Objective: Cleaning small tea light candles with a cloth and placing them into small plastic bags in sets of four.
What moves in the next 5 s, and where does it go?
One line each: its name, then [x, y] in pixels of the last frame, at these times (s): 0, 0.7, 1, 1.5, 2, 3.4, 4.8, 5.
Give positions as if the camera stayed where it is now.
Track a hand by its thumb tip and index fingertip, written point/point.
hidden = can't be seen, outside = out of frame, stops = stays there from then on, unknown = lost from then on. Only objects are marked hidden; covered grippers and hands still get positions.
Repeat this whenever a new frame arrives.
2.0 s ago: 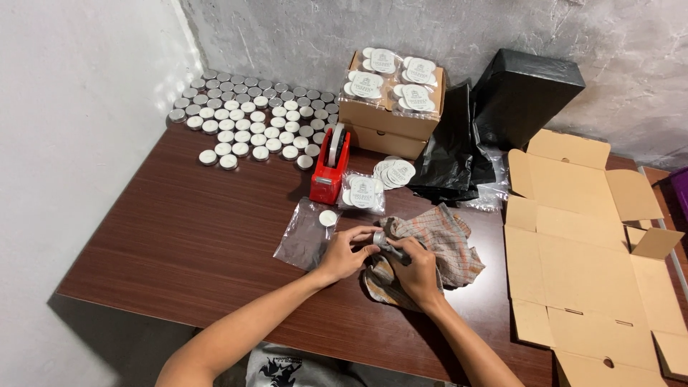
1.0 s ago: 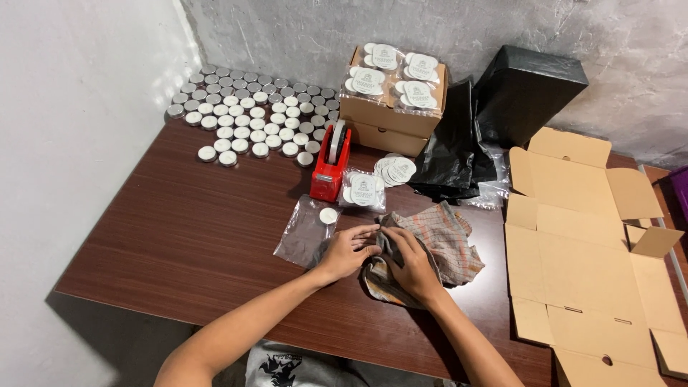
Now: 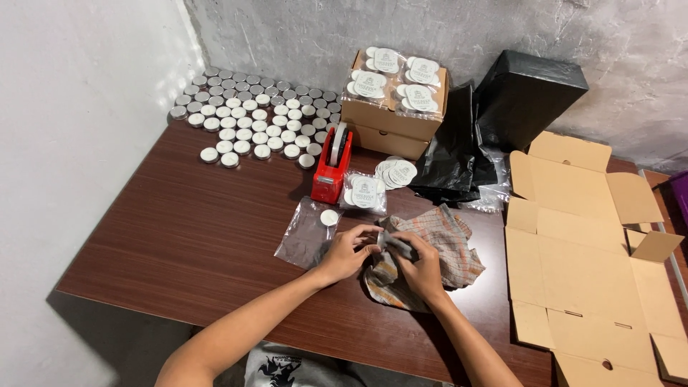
gray and orange plaid cloth: [435, 249] [436, 250] [437, 250] [436, 250] [435, 251] [450, 256] [437, 259] [437, 259]
small clear plastic bag: [307, 233] [307, 233] [307, 233] [307, 233] [307, 233] [312, 236] [339, 259] [339, 257]
white tea light candle: [329, 218] [329, 218] [329, 218] [329, 218] [329, 218] [329, 214] [354, 236] [354, 234]
white tea light candle: [382, 239] [379, 235] [381, 238] [383, 240] [380, 236] [330, 230] [363, 254] [359, 262]
left hand: [381, 246]/[381, 228] [385, 245]/[384, 227] [383, 246]/[384, 231] [382, 247]/[382, 231] [381, 243]/[381, 224] [329, 242]/[332, 224] [327, 285]/[324, 282] [326, 280]/[325, 278]
right hand: [389, 246]/[389, 236] [384, 251]/[386, 251] [388, 245]/[387, 239] [389, 246]/[383, 239] [384, 253]/[381, 250] [399, 242]/[404, 235] [367, 265]/[366, 258] [363, 270]/[362, 265]

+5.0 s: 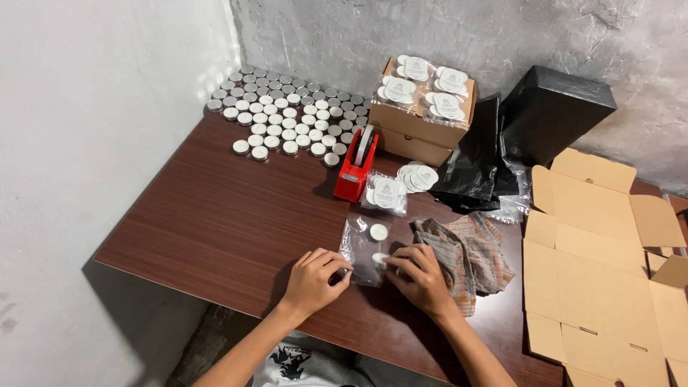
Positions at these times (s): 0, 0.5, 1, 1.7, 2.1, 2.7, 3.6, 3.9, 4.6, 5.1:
gray and orange plaid cloth: [463, 259] [463, 259] [463, 259] [463, 259] [463, 259] [461, 260] [464, 260] [470, 257] [470, 252] [468, 245]
small clear plastic bag: [364, 250] [365, 247] [364, 247] [357, 255] [346, 249] [302, 220] stops
white tea light candle: [378, 231] [379, 230] [378, 229] [375, 235] [363, 230] [343, 205] stops
white tea light candle: [380, 259] [359, 268] [354, 242] [359, 227] [346, 225] [334, 198] stops
white tea light candle: [259, 153] [259, 153] [259, 153] [259, 153] [259, 153] [260, 153] [311, 194] [363, 241] [410, 231] [406, 232]
left hand: [349, 272]/[348, 270] [352, 272]/[352, 269] [351, 273]/[353, 269] [340, 280]/[338, 275] [331, 278]/[327, 270] [268, 169]/[255, 152] [317, 205]/[309, 192] [367, 253]/[366, 239] [413, 239]/[407, 223] [407, 233]/[408, 223]
right hand: [385, 266]/[385, 261] [367, 287]/[360, 273] [364, 291]/[364, 269] [370, 273]/[377, 243] [368, 276]/[370, 244] [404, 259]/[414, 230] [417, 259]/[409, 245] [421, 251]/[418, 242] [418, 228]/[413, 219] [414, 227]/[408, 220]

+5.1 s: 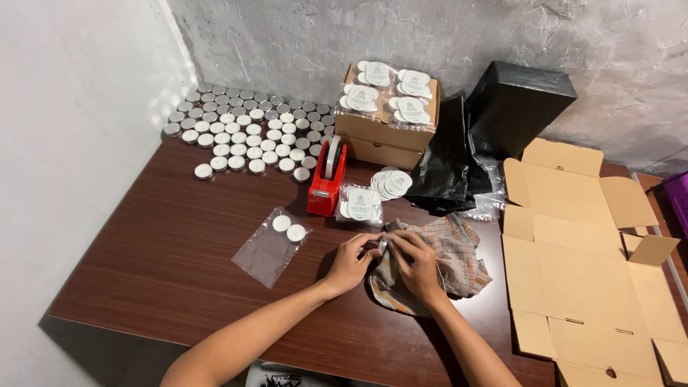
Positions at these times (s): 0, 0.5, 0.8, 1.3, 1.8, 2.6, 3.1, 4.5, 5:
right hand: [389, 241]/[382, 235] [393, 239]/[384, 233] [387, 248]/[381, 241] [391, 244]/[382, 243] [386, 252]/[382, 247] [391, 244]/[387, 242] [386, 252]/[377, 248] [395, 243]/[386, 242] [386, 253]/[383, 253]

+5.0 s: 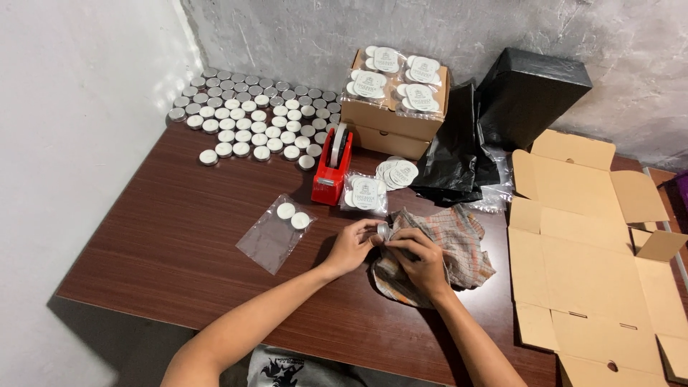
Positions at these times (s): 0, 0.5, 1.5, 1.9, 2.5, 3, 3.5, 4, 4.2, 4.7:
right hand: [389, 243]/[386, 243] [401, 229]/[397, 222] [395, 235]/[395, 233] [394, 237]/[389, 232] [388, 248]/[385, 246] [399, 233]/[396, 229] [396, 238]/[390, 240] [394, 240]/[395, 239] [401, 234]/[400, 231] [387, 253]/[388, 235]

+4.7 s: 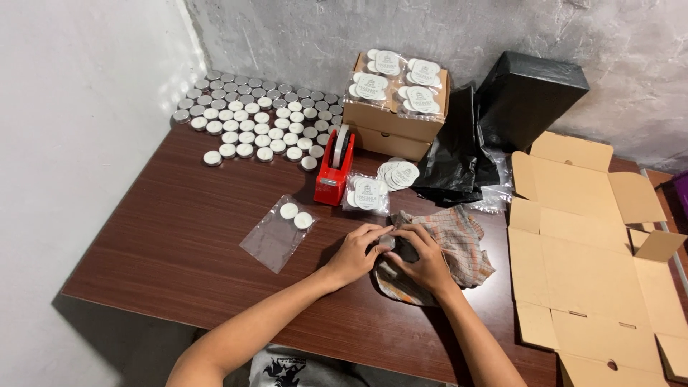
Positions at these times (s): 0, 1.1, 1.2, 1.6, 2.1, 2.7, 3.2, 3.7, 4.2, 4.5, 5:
small clear plastic bag: [278, 234] [316, 245] [334, 253] [340, 250] [339, 251] [340, 248] [339, 248] [345, 246] [328, 250] stops
white tea light candle: [303, 220] [327, 223] [344, 228] [354, 228] [352, 227] [352, 223] [351, 224] [358, 227] [347, 229] stops
white tea light candle: [289, 211] [309, 219] [327, 228] [335, 227] [333, 226] [334, 223] [334, 224] [339, 224] [330, 224] stops
white tea light candle: [387, 242] [376, 253] [376, 252] [366, 275] [344, 285] [350, 245] [343, 238] [352, 244] [341, 246] stops
white tea light candle: [264, 154] [264, 154] [264, 154] [264, 154] [264, 154] [264, 154] [264, 154] [264, 154] [264, 154] [263, 154] [294, 221]
left hand: [389, 245]/[392, 226] [325, 257]/[319, 227] [333, 263]/[330, 227] [332, 286]/[327, 277] [327, 272]/[325, 267] [329, 271]/[327, 269] [329, 272]/[328, 266] [330, 264]/[334, 245] [273, 200]/[267, 190] [268, 174]/[269, 159] [299, 235]/[295, 212]
right hand: [389, 252]/[390, 234] [375, 263]/[374, 243] [373, 262]/[373, 240] [364, 286]/[364, 272] [342, 299]/[342, 287] [340, 280]/[351, 264] [341, 286]/[350, 272] [354, 270]/[358, 253] [358, 273]/[350, 259] [394, 251]/[393, 231] [388, 252]/[381, 242]

